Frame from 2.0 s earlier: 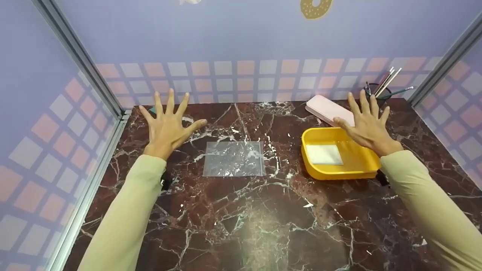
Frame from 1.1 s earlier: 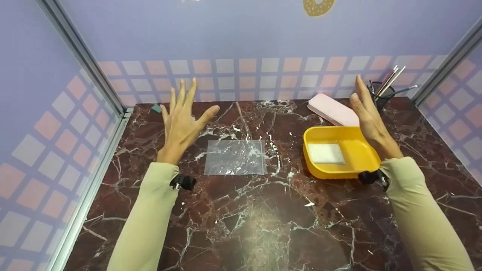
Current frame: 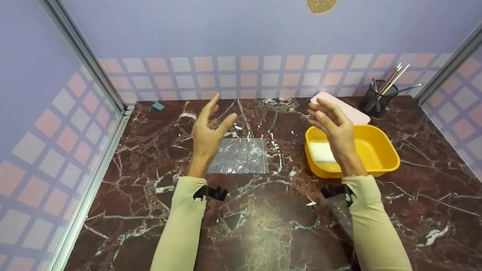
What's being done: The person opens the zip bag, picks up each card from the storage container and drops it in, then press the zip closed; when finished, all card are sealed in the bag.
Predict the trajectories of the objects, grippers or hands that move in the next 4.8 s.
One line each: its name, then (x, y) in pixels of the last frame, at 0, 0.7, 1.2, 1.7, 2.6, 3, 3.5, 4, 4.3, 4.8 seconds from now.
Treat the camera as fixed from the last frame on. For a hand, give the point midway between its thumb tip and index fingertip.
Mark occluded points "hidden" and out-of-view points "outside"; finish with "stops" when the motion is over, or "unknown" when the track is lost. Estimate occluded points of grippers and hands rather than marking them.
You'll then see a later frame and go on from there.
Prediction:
clear plastic zip bag: (237, 156) (237, 156) (237, 156) (237, 156) (237, 156) (238, 156) (239, 150) (240, 145) (240, 144) (243, 141)
left hand: (224, 102) (243, 116) (248, 127) (252, 138) (255, 147) (258, 146) (257, 142) (257, 138) stops
right hand: (315, 104) (282, 121) (270, 133) (269, 143) (262, 149) (261, 149) (262, 142) stops

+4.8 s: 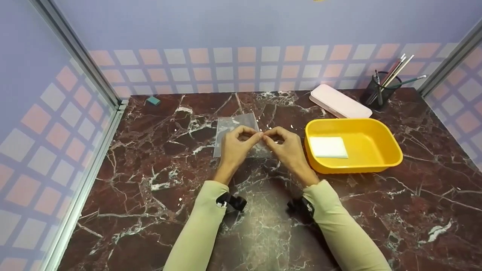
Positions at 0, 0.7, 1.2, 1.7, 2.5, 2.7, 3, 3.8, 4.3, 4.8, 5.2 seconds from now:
clear plastic zip bag: (240, 136) (241, 132) (242, 131) (244, 129) (244, 127) (245, 126) (247, 124) (259, 119) (255, 119) (255, 120) (266, 122)
left hand: (257, 131) (257, 131) (257, 131) (258, 131) (257, 130) (256, 131) (255, 130) (247, 127) (250, 126) (258, 127) (250, 129)
right hand: (261, 134) (261, 133) (262, 133) (263, 133) (263, 131) (266, 131) (272, 130) (285, 126) (278, 124) (274, 130) (280, 130)

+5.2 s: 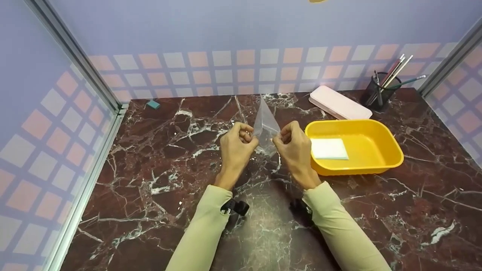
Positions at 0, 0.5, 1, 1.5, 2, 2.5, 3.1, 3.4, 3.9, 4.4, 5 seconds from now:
clear plastic zip bag: (265, 124) (263, 123) (263, 122) (263, 127) (262, 132) (266, 132) (267, 135) (266, 135) (262, 134) (256, 130) (264, 127)
left hand: (250, 131) (241, 128) (240, 126) (253, 123) (250, 117) (250, 118) (254, 125) (253, 126) (247, 123) (241, 120) (253, 122)
right hand: (279, 132) (283, 129) (284, 126) (274, 125) (272, 121) (277, 120) (277, 118) (275, 118) (269, 123) (273, 130) (284, 123)

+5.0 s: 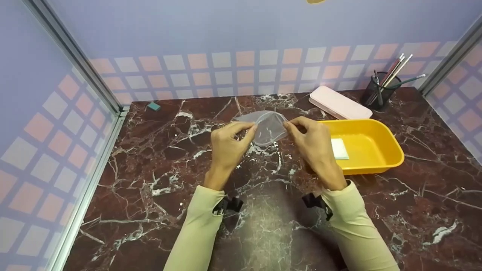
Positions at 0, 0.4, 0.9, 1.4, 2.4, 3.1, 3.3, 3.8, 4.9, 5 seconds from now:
pale square card: (338, 148) (338, 148) (338, 148) (338, 148) (338, 148) (325, 149) (324, 148) (324, 149) (323, 131) (321, 129)
left hand: (252, 123) (245, 123) (240, 122) stops
right hand: (283, 124) (282, 125) (305, 112) (321, 115) (312, 140) (312, 142) (313, 141) (316, 138) (330, 109) (330, 107)

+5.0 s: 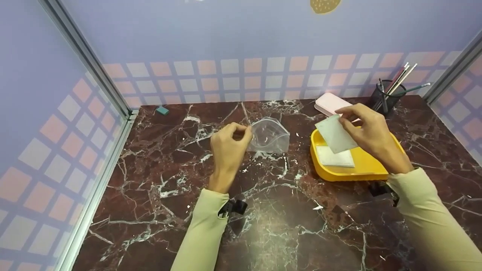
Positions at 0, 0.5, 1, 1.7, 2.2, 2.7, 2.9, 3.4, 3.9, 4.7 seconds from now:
pale square card: (337, 134) (314, 120) (299, 109) (278, 115) (272, 126) (267, 135) (267, 136) (267, 140) (267, 142) (270, 144)
right hand: (337, 113) (331, 105) (322, 99) (300, 107) (290, 118) (282, 126) (281, 127) (279, 130) (281, 129) (310, 125)

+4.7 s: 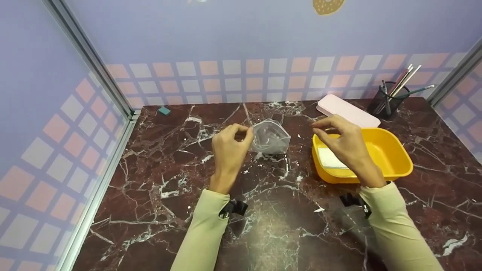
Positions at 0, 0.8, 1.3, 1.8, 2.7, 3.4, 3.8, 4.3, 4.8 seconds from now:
pale square card: (331, 159) (331, 159) (331, 159) (332, 160) (335, 161) (326, 143) (315, 131) (301, 118) (285, 117)
right hand: (312, 126) (320, 138) (318, 148) (318, 150) (324, 142) (332, 121) (331, 113) (326, 107) (315, 110)

